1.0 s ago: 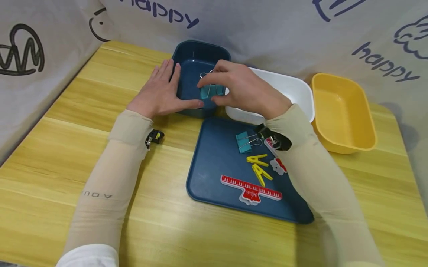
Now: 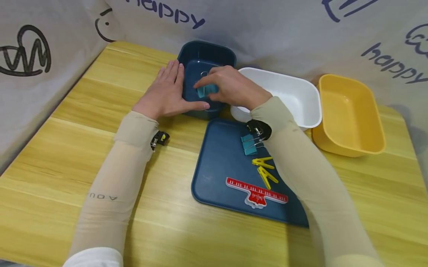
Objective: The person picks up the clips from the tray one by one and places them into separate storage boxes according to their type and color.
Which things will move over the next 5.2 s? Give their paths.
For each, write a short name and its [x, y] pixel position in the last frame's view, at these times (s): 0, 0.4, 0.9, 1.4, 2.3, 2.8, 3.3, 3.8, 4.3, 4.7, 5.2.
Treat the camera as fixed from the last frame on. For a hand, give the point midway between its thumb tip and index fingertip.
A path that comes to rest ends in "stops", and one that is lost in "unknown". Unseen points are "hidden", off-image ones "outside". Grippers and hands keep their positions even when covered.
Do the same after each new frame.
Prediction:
teal binder clip: [207, 89] [201, 92] [198, 96] [194, 98] [192, 98] [191, 97] [195, 96] stops
right hand: [200, 96] [195, 99] [194, 100] [191, 100] [190, 100] [189, 96] [190, 87] [198, 83] [207, 89] [218, 95] [231, 109]

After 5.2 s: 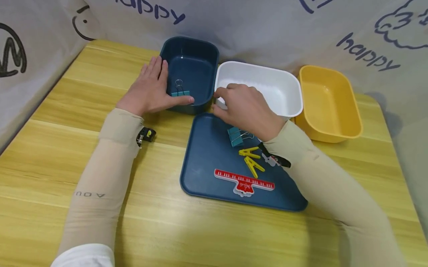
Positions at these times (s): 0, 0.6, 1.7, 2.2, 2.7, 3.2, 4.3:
teal binder clip: [236, 136] [236, 136] [233, 132] [230, 132] [230, 132] [227, 134] [226, 141]
right hand: [215, 103] [228, 115] [236, 125] [230, 130] [230, 138] [226, 138] [224, 143]

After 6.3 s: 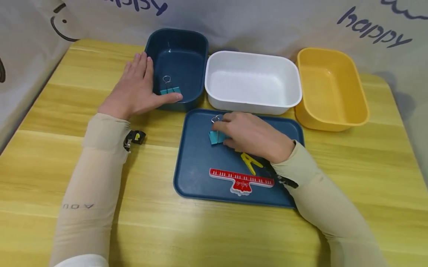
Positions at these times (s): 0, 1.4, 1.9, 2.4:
teal binder clip: [217, 136] [203, 97] [195, 83] [188, 78]
right hand: [216, 137] [204, 103] [197, 88] [189, 83]

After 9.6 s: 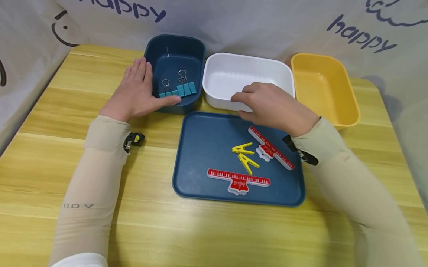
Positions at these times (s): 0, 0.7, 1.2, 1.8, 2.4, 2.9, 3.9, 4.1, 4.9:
wide red and white clip: [270, 149] [270, 149] [270, 149] [270, 149] [269, 149] [269, 150] [264, 142] stops
right hand: [234, 111] [245, 125] [246, 131] [252, 137] [258, 149] [263, 153] [258, 146] stops

